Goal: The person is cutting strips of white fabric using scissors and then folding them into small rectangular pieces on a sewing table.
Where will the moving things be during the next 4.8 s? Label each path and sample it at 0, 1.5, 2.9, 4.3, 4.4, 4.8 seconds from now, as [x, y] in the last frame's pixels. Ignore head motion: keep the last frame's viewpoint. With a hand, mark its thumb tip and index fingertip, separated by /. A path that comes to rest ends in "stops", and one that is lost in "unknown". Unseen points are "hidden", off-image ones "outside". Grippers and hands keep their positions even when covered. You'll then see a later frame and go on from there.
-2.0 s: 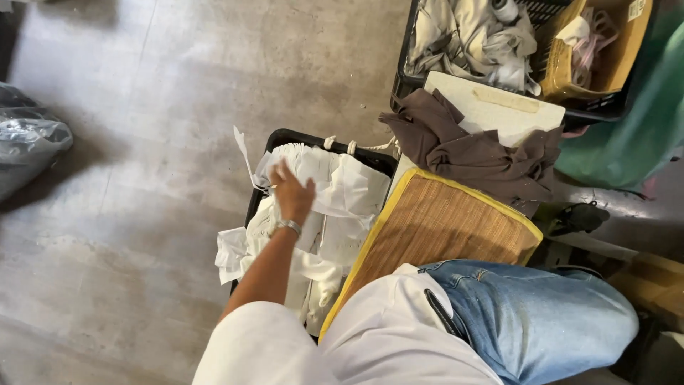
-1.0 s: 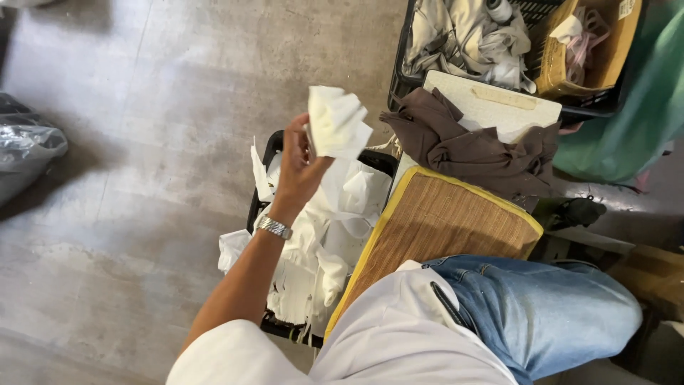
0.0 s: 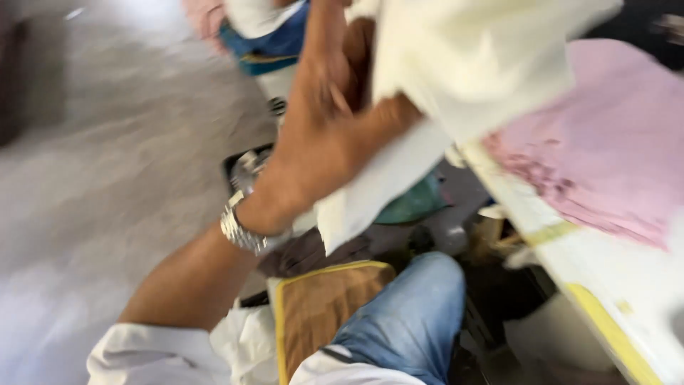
stack of white fabric strips: [465, 75] [515, 357] [576, 366] outside outside outside
left hand: [425, 102]/[393, 3] [515, 300]/[523, 294] [607, 339]/[643, 296] outside/[592, 366] outside/[589, 367] outside/[576, 378]

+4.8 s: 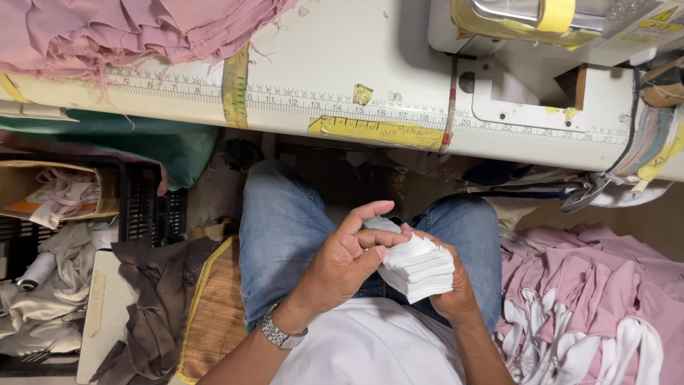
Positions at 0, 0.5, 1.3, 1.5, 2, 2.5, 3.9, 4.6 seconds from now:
stack of white fabric strips: [417, 267] [441, 274] [432, 276] [432, 273] [425, 271] [425, 270] [427, 282] [429, 294]
left hand: [385, 248]/[390, 204] [414, 258]/[425, 217] [413, 276]/[418, 224] [412, 281]/[416, 224] [400, 255]/[405, 213] [406, 281]/[415, 250] [402, 276]/[405, 271] [400, 278]/[401, 278]
right hand: [417, 274]/[423, 244] [431, 271]/[437, 241] [431, 268]/[434, 244] [431, 272]/[434, 247] [432, 280]/[433, 253] [429, 287]/[430, 259] [427, 294]/[425, 258] [427, 299]/[428, 281]

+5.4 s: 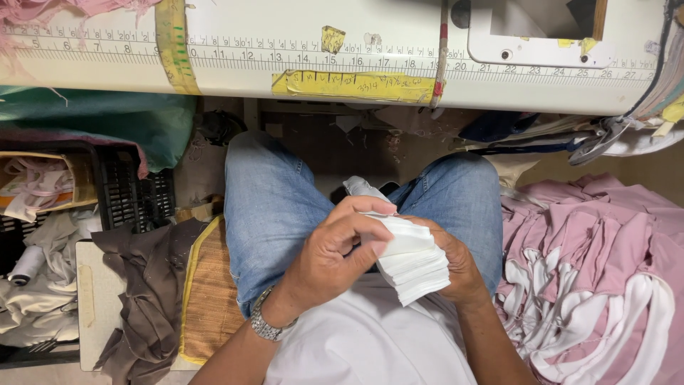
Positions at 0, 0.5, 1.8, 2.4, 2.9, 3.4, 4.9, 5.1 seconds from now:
stack of white fabric strips: [410, 259] [403, 253] [398, 256] [390, 244] [396, 242] stops
left hand: [382, 243]/[389, 236] [396, 261]/[394, 249] [378, 255]/[383, 252] [368, 208]/[368, 196] [388, 247]/[384, 238] [384, 237]/[385, 242] stops
right hand: [418, 270]/[415, 248] [403, 262]/[398, 235] [398, 266]/[393, 236] [398, 267]/[400, 240] [395, 258]/[399, 226] stops

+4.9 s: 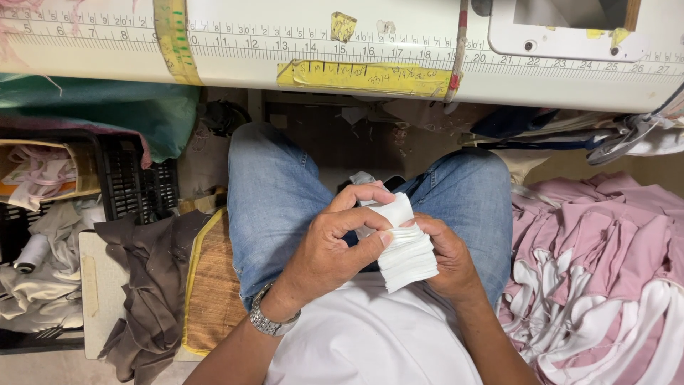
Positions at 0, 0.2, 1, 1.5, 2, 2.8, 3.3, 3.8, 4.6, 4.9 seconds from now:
left hand: [388, 235]/[392, 241] [388, 235]/[390, 241] [382, 248]/[385, 230] [377, 216]/[375, 209] [397, 255]/[394, 240] [399, 249]/[398, 244] [396, 244]/[389, 241] [387, 238]/[391, 236] [382, 230]/[386, 238] [381, 228]/[386, 238]
right hand: [401, 259]/[406, 228] [401, 259]/[405, 228] [406, 263]/[409, 223] [412, 259]/[425, 220] [402, 255]/[411, 224] [407, 254]/[416, 223] stops

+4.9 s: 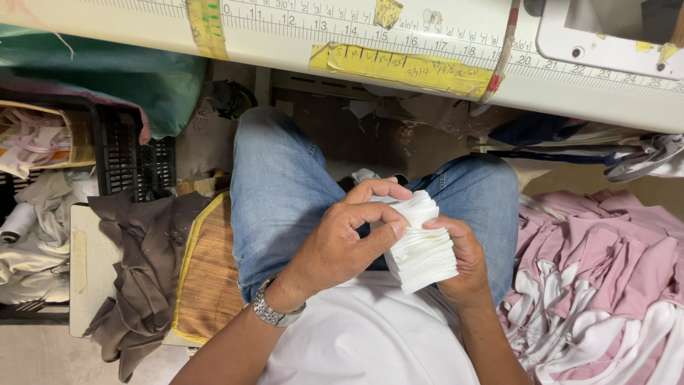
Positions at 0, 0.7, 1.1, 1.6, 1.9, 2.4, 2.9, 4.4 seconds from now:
left hand: [404, 228]/[406, 238] [411, 257]/[411, 231] [404, 235]/[400, 229] [405, 257]/[405, 257] [401, 260]/[397, 262] [400, 249]/[404, 252] [399, 228]/[401, 227] [419, 250]/[420, 246]
right hand: [419, 258]/[430, 227] [421, 257]/[435, 223] [411, 254]/[424, 224] [406, 257]/[425, 216] [400, 261]/[418, 219] [404, 258]/[434, 208] [412, 262]/[427, 246] [419, 253]/[431, 236]

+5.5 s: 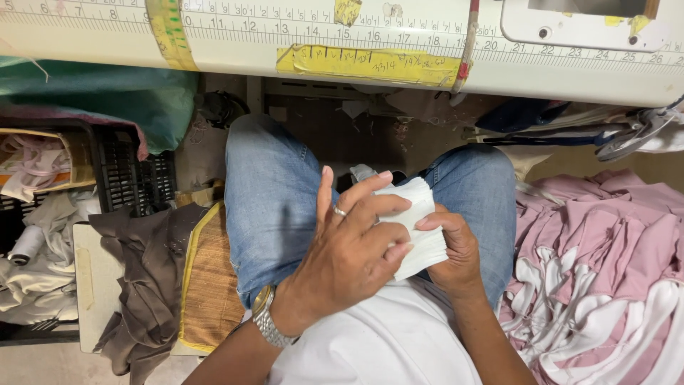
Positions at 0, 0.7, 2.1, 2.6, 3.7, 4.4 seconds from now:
stack of white fabric strips: [415, 229] [423, 234] [416, 235] [412, 238] [410, 232] [419, 245]
left hand: [406, 239]/[394, 247] [397, 249]/[400, 254] [400, 254]/[402, 256] [396, 253]/[397, 259] [393, 254]/[407, 246] [405, 257]/[411, 261]
right hand: [411, 242]/[422, 229] [414, 249]/[431, 229] [413, 253]/[429, 236] [408, 254]/[420, 233] [403, 246]/[430, 202] [411, 261]/[439, 212]

